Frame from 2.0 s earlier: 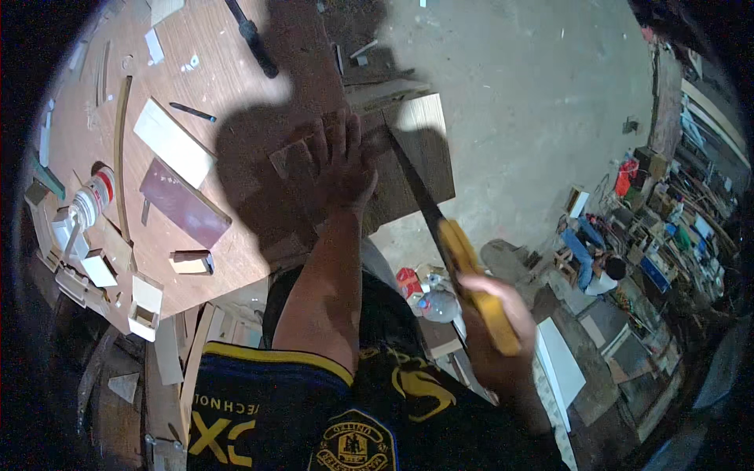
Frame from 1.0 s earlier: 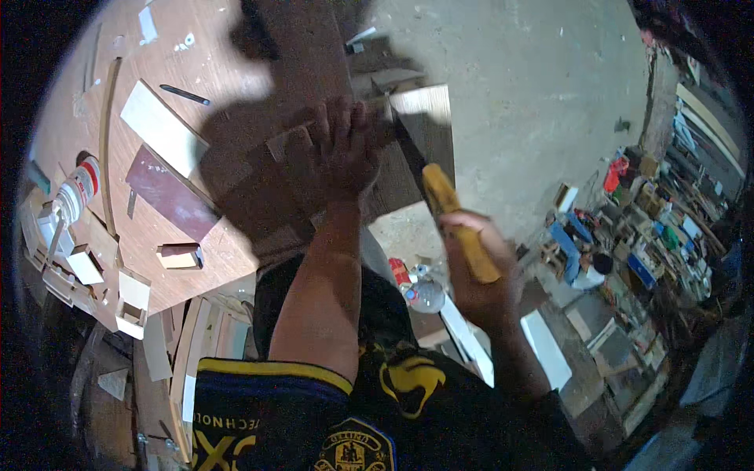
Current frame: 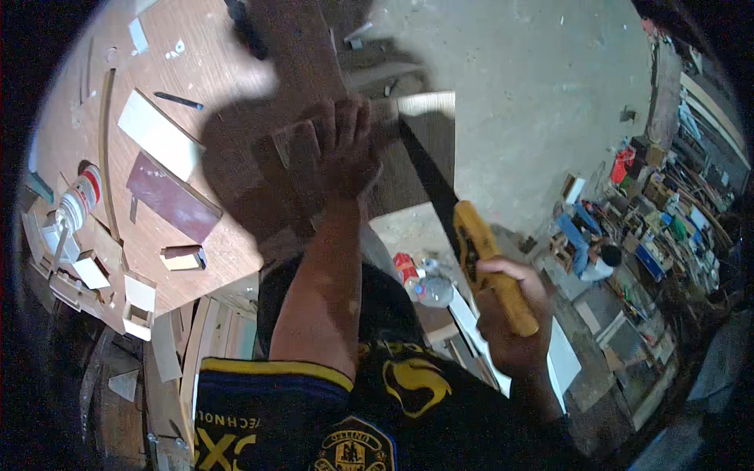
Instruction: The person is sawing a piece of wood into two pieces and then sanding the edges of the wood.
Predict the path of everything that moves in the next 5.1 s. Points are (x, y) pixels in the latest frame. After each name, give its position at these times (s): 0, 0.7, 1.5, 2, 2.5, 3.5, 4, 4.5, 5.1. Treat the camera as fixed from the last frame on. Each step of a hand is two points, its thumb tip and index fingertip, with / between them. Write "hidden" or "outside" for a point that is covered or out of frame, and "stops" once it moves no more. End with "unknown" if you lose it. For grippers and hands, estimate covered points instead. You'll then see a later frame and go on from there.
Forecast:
hand saw with yellow handle: (462, 224) (443, 165) (405, 150) (402, 146) (403, 148) (382, 153) (419, 160) (429, 165) (427, 176)
thin plywood board: (371, 159) (377, 151) (353, 153) (372, 132) (377, 137) (355, 137) (354, 151) (364, 151) (363, 162)
left hand: (373, 131)/(367, 104) (383, 130)/(372, 104) (366, 140)/(344, 111) (344, 128)/(333, 105) (391, 175)/(389, 147) (391, 218)/(396, 203) (355, 135)/(352, 118) (363, 120)/(355, 92) (364, 133)/(357, 103)
right hand: (482, 280)/(480, 256) (441, 190)/(443, 170) (400, 172)/(398, 145) (393, 169)/(392, 142) (389, 166)/(387, 139) (374, 165)/(373, 141) (403, 169)/(398, 140) (445, 173)/(433, 139) (444, 218)/(440, 185)

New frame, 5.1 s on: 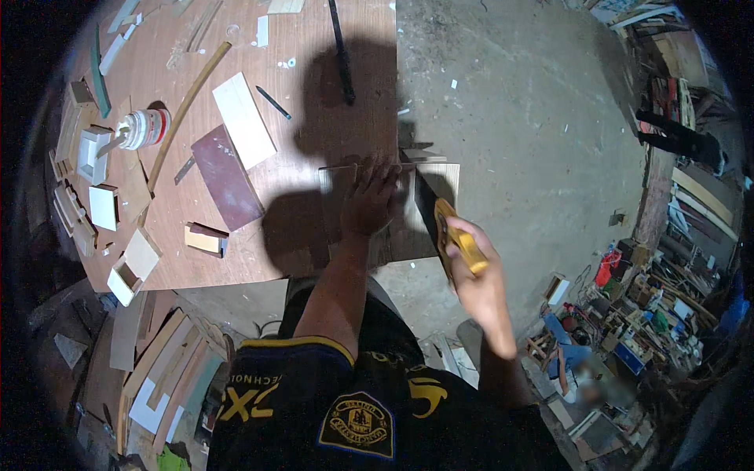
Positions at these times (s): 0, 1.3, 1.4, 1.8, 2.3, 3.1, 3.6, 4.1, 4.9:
hand saw with yellow handle: (445, 221) (470, 268) (464, 248) (458, 243) (452, 236) (448, 238) (450, 231) (455, 263) (440, 209)
left hand: (397, 190)/(398, 165) (394, 195)/(398, 170) (397, 193)/(401, 168) (397, 192)/(402, 168) (398, 194)/(400, 170) (390, 188)/(389, 161) (388, 188)/(391, 160) (387, 189)/(391, 164) (400, 176)/(400, 150)
right hand: (453, 255)/(453, 229) (485, 311)/(485, 284) (479, 292)/(480, 264) (471, 288)/(472, 260) (466, 288)/(463, 256) (469, 280)/(466, 248) (461, 282)/(461, 255) (465, 297)/(467, 270) (447, 230)/(447, 212)

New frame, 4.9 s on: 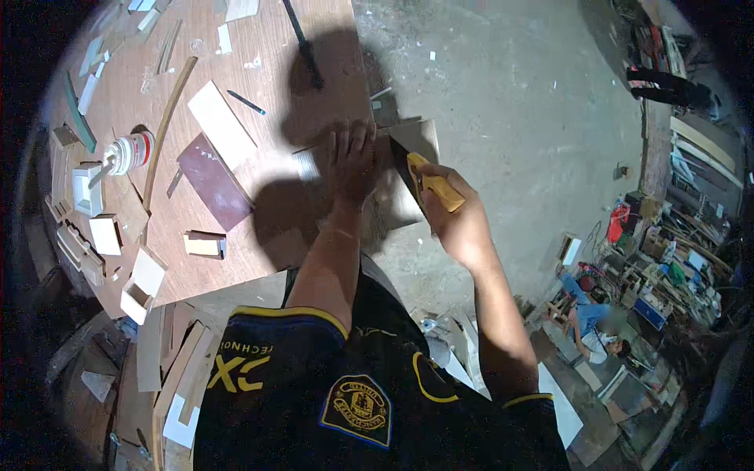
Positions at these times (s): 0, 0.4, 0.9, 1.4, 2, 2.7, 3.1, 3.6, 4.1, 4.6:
hand saw with yellow handle: (417, 173) (433, 203) (418, 184) (422, 206) (427, 211) (417, 185) (412, 173) (406, 166) stops
thin plywood board: (371, 183) (370, 187) (376, 188) (365, 191) (372, 189) (377, 183) (373, 185) (369, 191) (365, 220) (365, 220)
left hand: (379, 152)/(374, 126) (376, 158)/(367, 133) (381, 159)/(371, 138) (373, 161)/(366, 143) (375, 156)/(371, 135) (381, 159)/(374, 129) (357, 165)/(360, 137) (316, 230)/(320, 213) (358, 367)/(365, 355) (309, 259)/(307, 245)
right hand: (428, 192)/(425, 175) (442, 258)/(439, 238) (427, 234)/(429, 212) (435, 252)/(436, 242) (436, 262)/(436, 245) (416, 210)/(417, 195) (413, 193)/(409, 180) (402, 178)/(395, 164) (404, 171)/(396, 158) (401, 166)/(393, 153)

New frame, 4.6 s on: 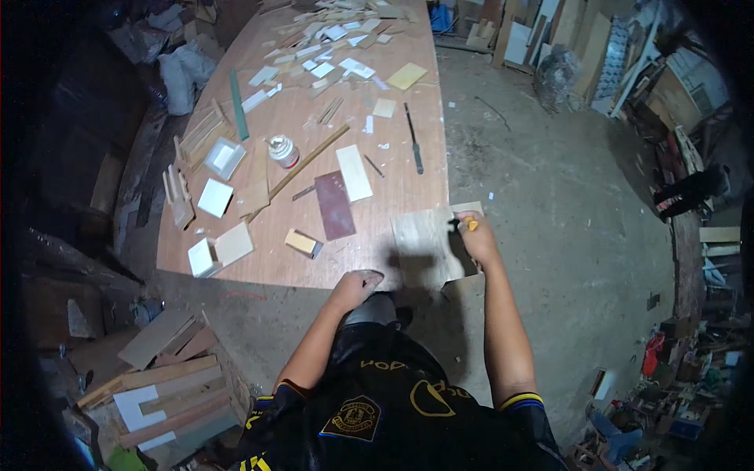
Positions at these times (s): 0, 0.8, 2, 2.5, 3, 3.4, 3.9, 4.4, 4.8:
hand saw with yellow handle: (469, 224) (478, 236) (475, 224) (474, 226) (472, 221) (472, 229) (472, 235) (474, 250) (470, 262)
thin plywood board: (438, 246) (438, 239) (444, 217) (444, 223) (444, 229) (445, 231) (450, 231) (451, 225) (454, 231)
left hand: (382, 279)/(381, 275) (451, 254)/(449, 223) (453, 217)/(446, 213) (452, 221)/(446, 218) (452, 220)/(445, 219) (447, 219)/(441, 214) (436, 222)/(434, 217) (435, 221)/(431, 216) (430, 224)/(429, 221)
right hand: (463, 225)/(460, 217) (474, 239)/(472, 231) (472, 241)/(471, 228) (472, 243)/(471, 231) (470, 230)/(469, 224) (473, 243)/(477, 229) (468, 256)/(472, 240) (480, 282)/(484, 262) (472, 302)/(476, 283)

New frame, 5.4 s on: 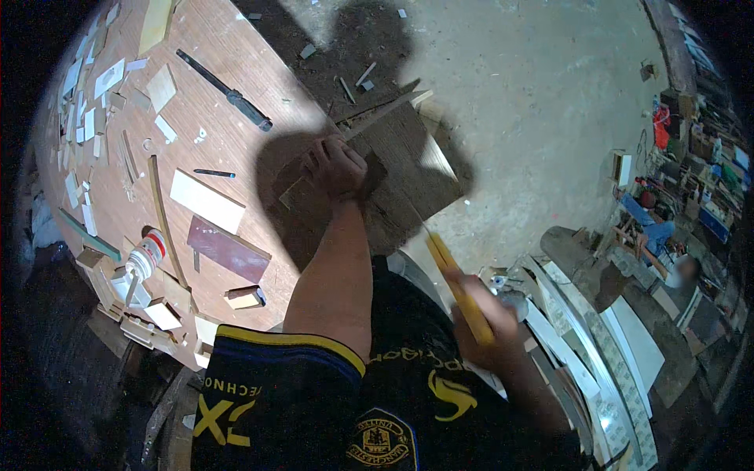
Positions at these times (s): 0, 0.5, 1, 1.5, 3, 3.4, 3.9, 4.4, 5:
hand saw with yellow handle: (436, 245) (430, 229) (453, 269) (421, 239) (428, 251) (434, 246) (431, 238) (426, 210) (422, 202)
thin plywood board: (372, 180) (378, 182) (370, 178) (371, 177) (380, 180) (374, 180) (377, 186) (373, 192) (383, 199)
left hand: (342, 143)/(338, 140) (345, 142)/(341, 136) (338, 143)/(331, 138) (341, 143)/(336, 139) (340, 140)/(335, 136) (339, 142)/(337, 139) (355, 147)/(347, 140) (367, 148)/(356, 143) (373, 154)/(365, 150)
right hand: (457, 315)/(457, 275) (449, 292)/(444, 255) (455, 347)/(467, 295) (436, 304)/(432, 261) (441, 320)/(433, 273) (448, 311)/(450, 263) (447, 304)/(458, 244) (452, 265)/(451, 217) (442, 243)/(443, 202)

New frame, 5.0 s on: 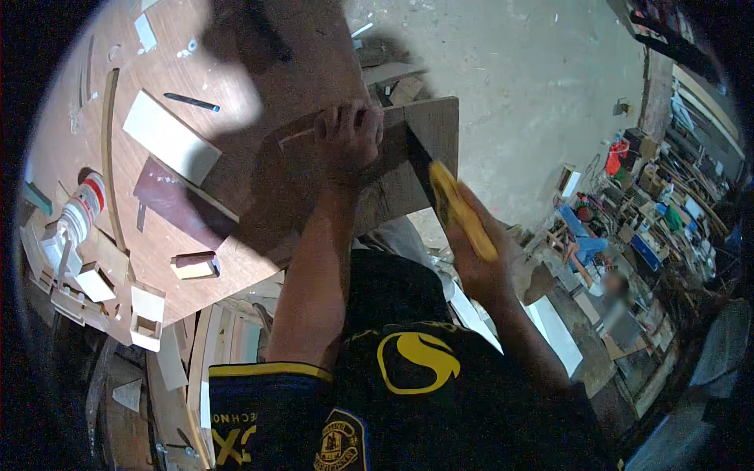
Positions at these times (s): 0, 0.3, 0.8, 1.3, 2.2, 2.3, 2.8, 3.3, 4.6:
hand saw with yellow handle: (443, 188) (428, 163) (425, 143) (439, 136) (416, 146) (412, 149) (420, 154) (418, 152) (370, 81)
thin plywood board: (377, 171) (373, 168) (373, 157) (374, 138) (355, 137) (351, 140) (353, 139) (347, 142) (341, 127)
left hand: (376, 121)/(370, 115) (361, 110)/(354, 106) (358, 124)/(352, 102) (330, 173)/(318, 149) (316, 190)/(288, 181) (312, 189)/(287, 181) (298, 192)/(284, 181) (298, 207)/(286, 195) (301, 211)/(286, 199)
right hand: (458, 234)/(466, 194) (434, 196)/(441, 158) (425, 169)/(434, 129) (434, 153)/(441, 114) (406, 167)/(396, 121) (403, 170)/(394, 120) (399, 178)/(397, 125) (410, 170)/(421, 119) (396, 122)/(401, 103)

